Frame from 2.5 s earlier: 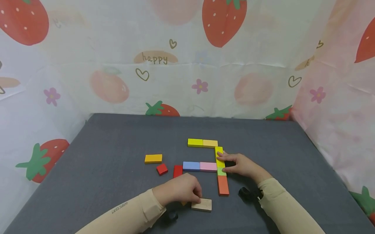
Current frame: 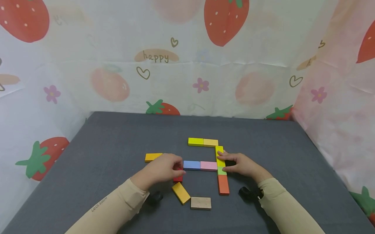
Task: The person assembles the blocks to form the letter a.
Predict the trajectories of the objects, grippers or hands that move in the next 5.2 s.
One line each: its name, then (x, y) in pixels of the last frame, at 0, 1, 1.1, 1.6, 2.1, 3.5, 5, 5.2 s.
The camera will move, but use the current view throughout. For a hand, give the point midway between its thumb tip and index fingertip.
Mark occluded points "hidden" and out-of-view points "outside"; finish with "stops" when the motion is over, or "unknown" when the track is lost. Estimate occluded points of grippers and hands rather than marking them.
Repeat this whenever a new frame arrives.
small red square block: hidden (163, 168) (163, 168) (165, 172) (175, 167) (219, 201) stops
left hand: (181, 170) (164, 164) (164, 165) (166, 168) (174, 163) (216, 187) (215, 195) (215, 195)

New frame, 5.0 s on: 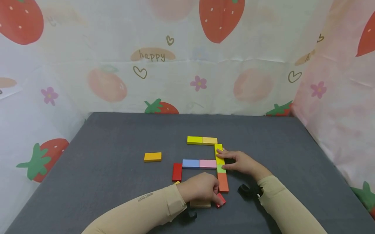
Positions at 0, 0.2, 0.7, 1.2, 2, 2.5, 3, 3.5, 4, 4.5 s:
yellow-orange rectangular block: (177, 183) (177, 183) (177, 183) (177, 183) (177, 183) (177, 183) (177, 183) (177, 183) (181, 195) (184, 193)
left hand: (214, 194) (213, 193) (214, 196) (215, 194) (211, 193) (202, 197) (205, 198) (190, 189) (180, 186) (182, 185)

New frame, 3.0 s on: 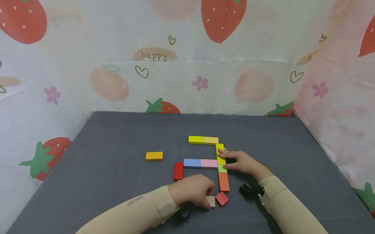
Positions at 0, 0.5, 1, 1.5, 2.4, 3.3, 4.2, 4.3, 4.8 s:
yellow-orange rectangular block: (180, 186) (180, 186) (183, 194) (185, 193) stops
left hand: (206, 197) (191, 188) (181, 186) (183, 184) (180, 167) (175, 162) (156, 156) (156, 156) (159, 156)

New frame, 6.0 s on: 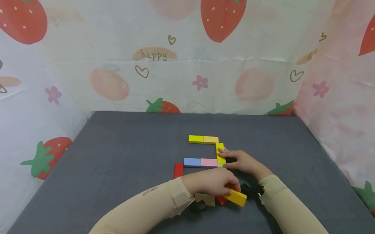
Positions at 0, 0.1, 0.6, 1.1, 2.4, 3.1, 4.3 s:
yellow-orange rectangular block: (235, 197) (237, 198) (242, 204) (241, 204) (238, 200) stops
left hand: (229, 188) (231, 189) (235, 195) (232, 197) (226, 187) (213, 189) (209, 184)

